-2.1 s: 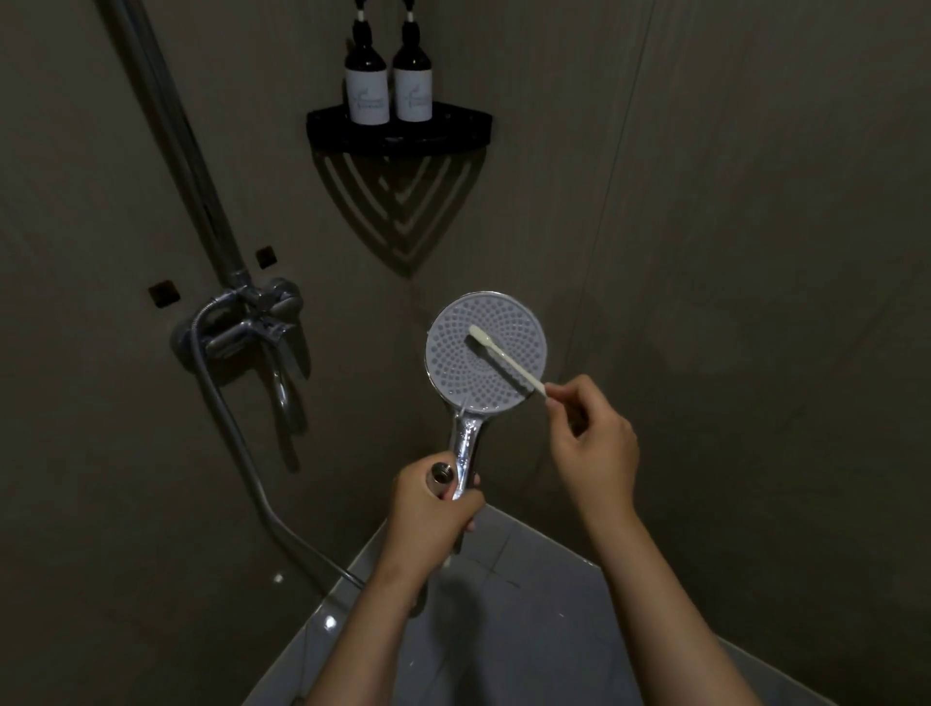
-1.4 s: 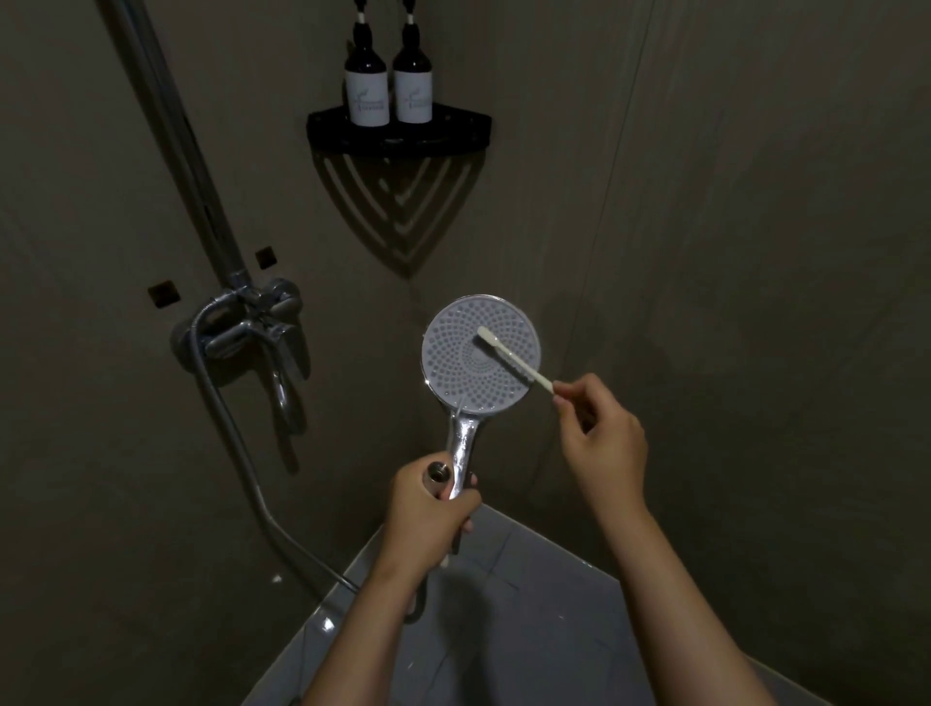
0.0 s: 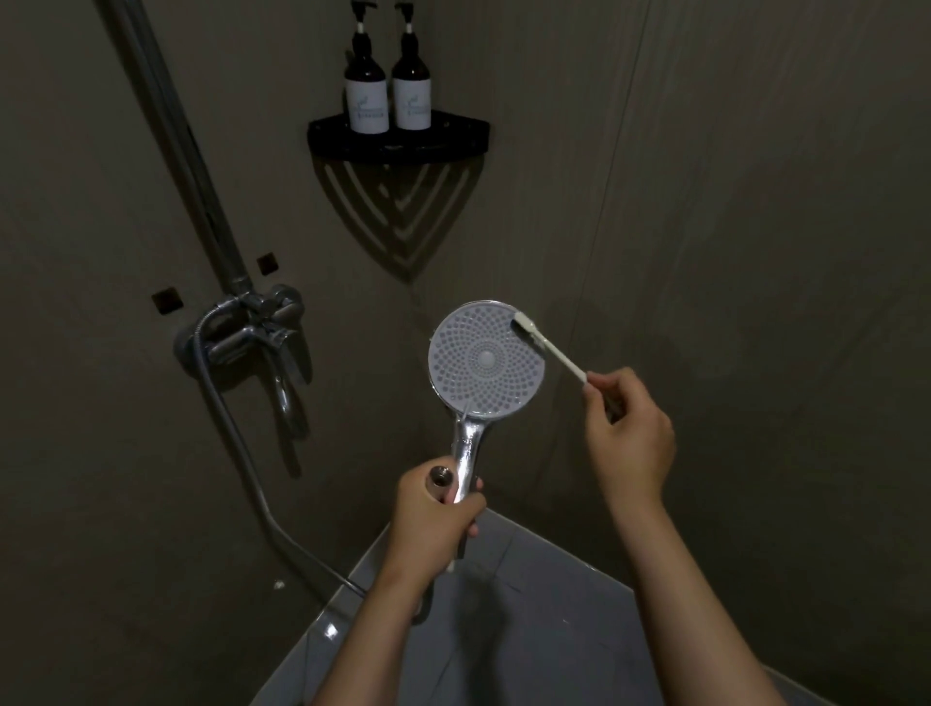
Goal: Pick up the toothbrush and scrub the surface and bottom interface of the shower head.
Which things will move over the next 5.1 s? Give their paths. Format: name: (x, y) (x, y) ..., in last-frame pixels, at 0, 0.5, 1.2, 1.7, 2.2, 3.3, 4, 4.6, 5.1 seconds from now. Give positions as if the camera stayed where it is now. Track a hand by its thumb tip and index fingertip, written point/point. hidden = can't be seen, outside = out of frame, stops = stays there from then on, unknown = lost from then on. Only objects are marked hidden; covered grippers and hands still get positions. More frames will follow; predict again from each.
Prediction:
chrome handheld shower head: (484, 378) (480, 380) (491, 384) (488, 386) (478, 379) (430, 383) (413, 404) (407, 404) (385, 416)
white toothbrush: (560, 357) (556, 367) (536, 375) (546, 382) (547, 384) (523, 477) (526, 499) (529, 493) (513, 481)
flexible metal shower hose: (269, 520) (268, 522) (272, 527) (268, 526) (268, 525) (276, 535) (265, 549) (284, 536) (284, 544)
left hand: (474, 497)/(475, 494) (473, 496)/(472, 493) (481, 500)/(479, 497) (478, 503)/(477, 498) (474, 498)/(474, 494) (475, 454)/(443, 470) (470, 463)/(434, 485) (468, 453)/(435, 480) (452, 436)/(435, 463)
right hand: (593, 387)/(589, 385) (586, 400)/(584, 403) (570, 405)/(569, 408) (577, 415)/(577, 419) (579, 417)/(578, 421) (552, 462)/(579, 479) (550, 473)/(587, 480) (555, 471)/(591, 477) (535, 471)/(567, 494)

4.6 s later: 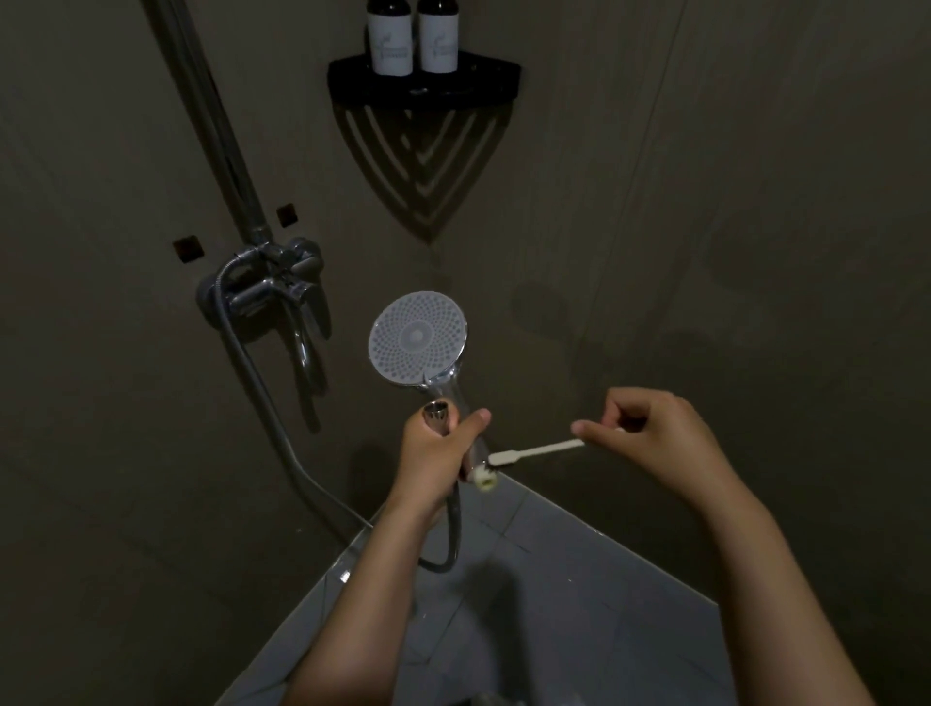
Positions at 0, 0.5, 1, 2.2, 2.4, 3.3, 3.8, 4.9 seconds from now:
chrome handheld shower head: (425, 357) (403, 367) (394, 368) (370, 448) (378, 450) (418, 417) (405, 416) (396, 426)
white toothbrush: (545, 450) (530, 438) (536, 428) (505, 442) (497, 436) (477, 427) (496, 432) (512, 415)
left hand: (485, 409)/(452, 433) (470, 391)/(452, 415) (461, 388)/(442, 409) (431, 407)/(439, 419) (437, 409)/(447, 418) (419, 397)/(433, 397) (409, 391)/(420, 391) (432, 397)/(442, 401)
right hand: (574, 428)/(610, 438) (553, 429)/(585, 452) (561, 418)/(595, 443) (539, 443)/(554, 454) (527, 439)/(542, 448) (510, 444)/(511, 460) (528, 443)/(527, 466) (548, 432)/(546, 443)

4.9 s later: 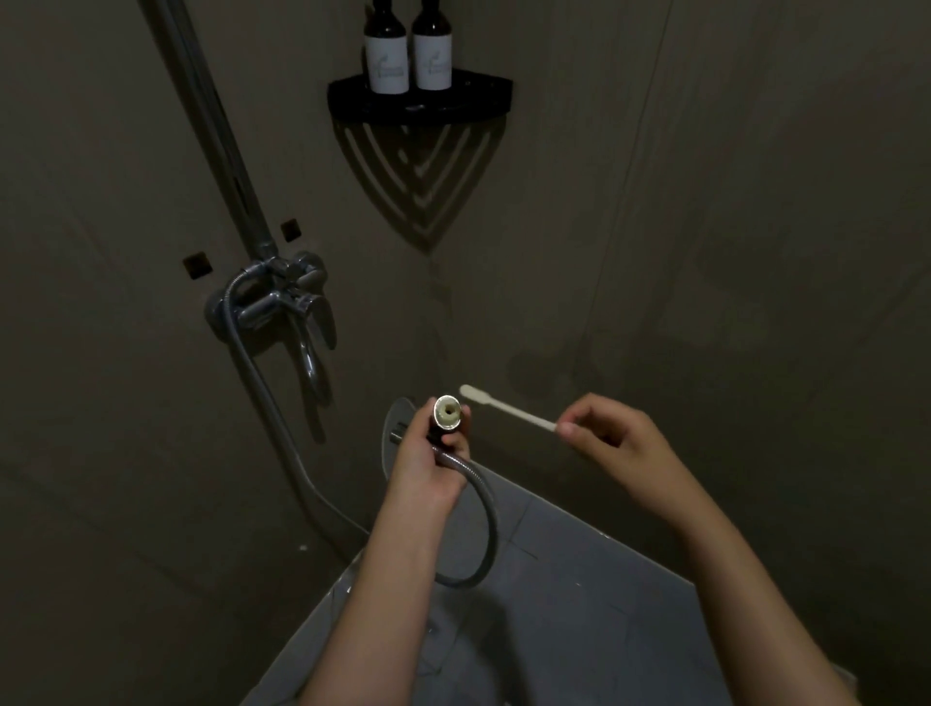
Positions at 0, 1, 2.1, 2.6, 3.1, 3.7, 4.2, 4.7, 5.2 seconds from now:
chrome handheld shower head: (407, 429) (404, 438) (493, 325) (530, 332) (526, 330) (529, 327) (525, 328) stops
white toothbrush: (521, 413) (511, 429) (555, 335) (555, 290) (512, 339) (575, 313) (593, 315) (536, 364) (628, 315)
flexible metal shower hose: (319, 492) (319, 488) (294, 470) (308, 471) (300, 467) (313, 461) stops
left hand: (441, 400)/(451, 403) (452, 409)/(460, 411) (523, 449)/(519, 454) (537, 457)/(528, 467) (536, 454)/(526, 460) (541, 443)/(538, 454) (534, 443)/(530, 450) (535, 441)/(534, 444) (531, 441)/(526, 450)
right hand: (556, 428)/(555, 439) (545, 441)/(555, 454) (583, 370)/(577, 362) (587, 328)/(579, 316) (548, 367)/(537, 358) (599, 352)/(591, 344) (622, 352)/(614, 344) (568, 386)/(561, 382) (654, 351)/(648, 350)

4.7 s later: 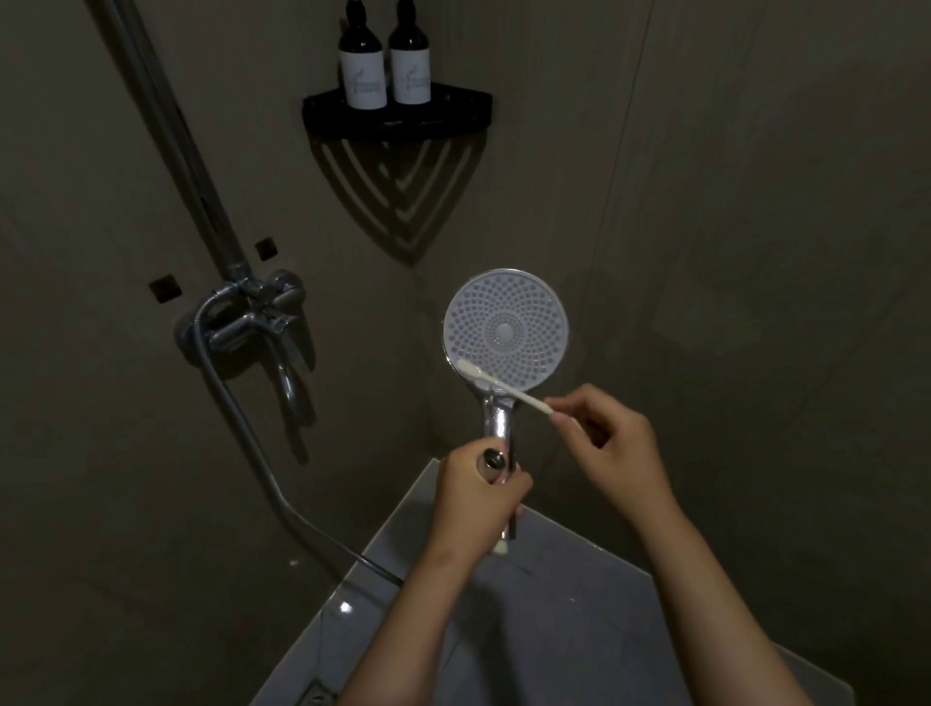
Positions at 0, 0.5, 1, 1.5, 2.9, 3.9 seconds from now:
chrome handheld shower head: (505, 352) (501, 351) (490, 353) (490, 349) (470, 345) (486, 343)
white toothbrush: (516, 393) (611, 339) (531, 392) (586, 359) (568, 379) (599, 361)
left hand: (517, 472)/(516, 478) (514, 472)/(507, 484) (508, 473)/(504, 480) (507, 470)/(500, 481) (497, 466)/(494, 471) (511, 465)/(500, 475)
right hand: (550, 416)/(542, 412) (638, 376)/(633, 376) (569, 417)/(563, 415) (610, 394)/(607, 396) (598, 403)/(596, 411) (620, 399)/(611, 393)

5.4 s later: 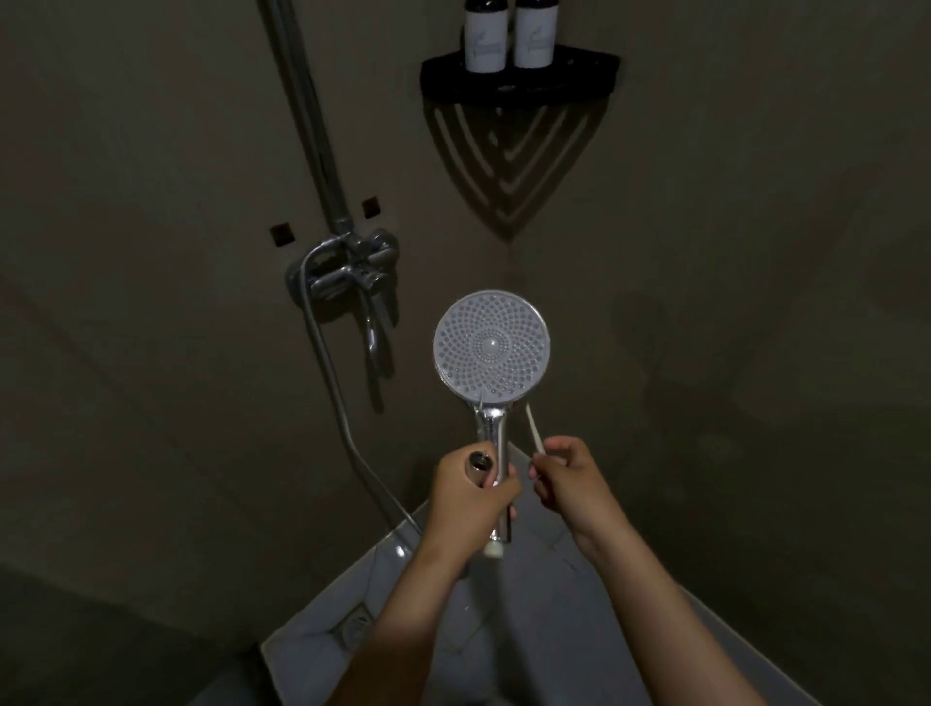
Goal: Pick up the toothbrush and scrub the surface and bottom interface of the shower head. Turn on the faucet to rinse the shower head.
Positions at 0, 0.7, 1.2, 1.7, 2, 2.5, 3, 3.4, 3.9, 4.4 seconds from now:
chrome handheld shower head: (492, 367) (372, 393) (378, 419) (382, 403) (387, 403) (389, 404) (389, 402) (392, 401) (391, 385) (399, 384)
white toothbrush: (534, 432) (441, 343) (425, 315) (421, 308) (425, 310) (426, 310) (437, 326) (456, 365) (462, 370) (475, 375)
flexible metal shower hose: (351, 447) (321, 395) (329, 397) stops
left hand: (512, 477)/(512, 489) (395, 459)/(393, 461) (388, 477)/(384, 472) (391, 460)/(385, 449) (394, 459)/(390, 452) (395, 461)/(390, 459) (393, 464)/(383, 452) (394, 464)/(388, 451) (391, 444)/(384, 433) (398, 445)/(391, 435)
right hand: (539, 461)/(542, 443) (442, 367)/(429, 360) (413, 333)/(407, 323) (415, 320)/(404, 314) (419, 321)/(408, 317) (419, 322)/(410, 316) (429, 340)/(419, 334) (449, 383)/(441, 375) (456, 390)/(444, 383) (468, 392)/(456, 386)

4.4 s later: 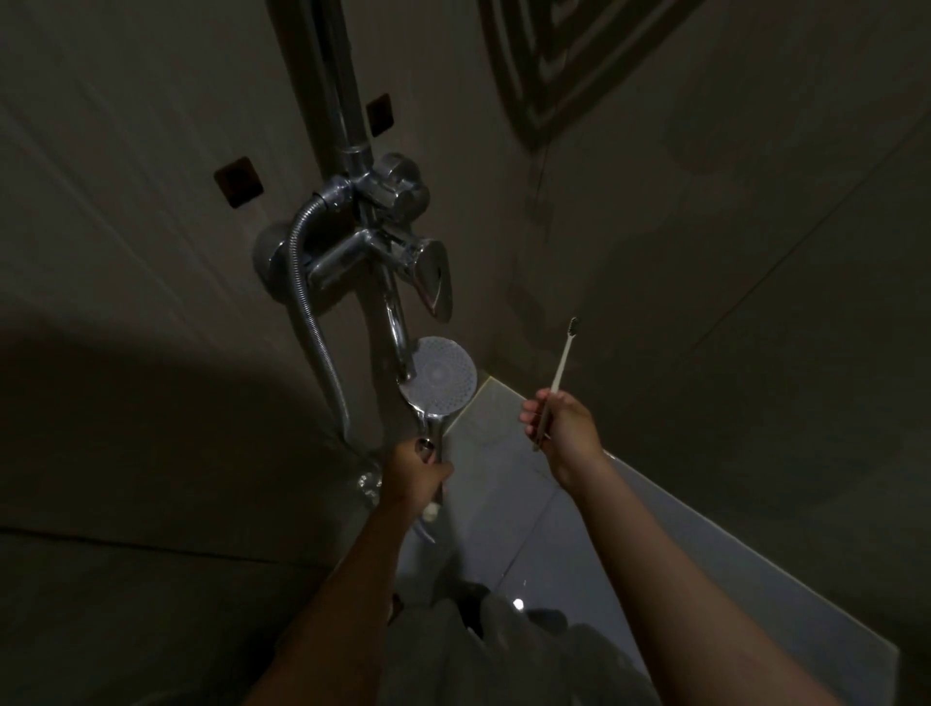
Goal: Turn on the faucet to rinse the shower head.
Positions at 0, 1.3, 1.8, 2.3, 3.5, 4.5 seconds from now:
chrome handheld shower head: (436, 389) (428, 427) (426, 426) (425, 413) (412, 401) (416, 431)
white toothbrush: (559, 377) (463, 392) (439, 403) (430, 416) (446, 433) (513, 425)
left hand: (451, 472)/(443, 464) (443, 515)/(434, 507) (436, 510)/(429, 502) (437, 499)/(431, 492) (440, 481)/(431, 474) (440, 517)/(434, 508)
right hand: (549, 400)/(537, 396) (489, 412)/(484, 413) (467, 411)/(464, 416) (457, 425)/(460, 433) (475, 446)/(480, 457) (535, 446)/(533, 451)

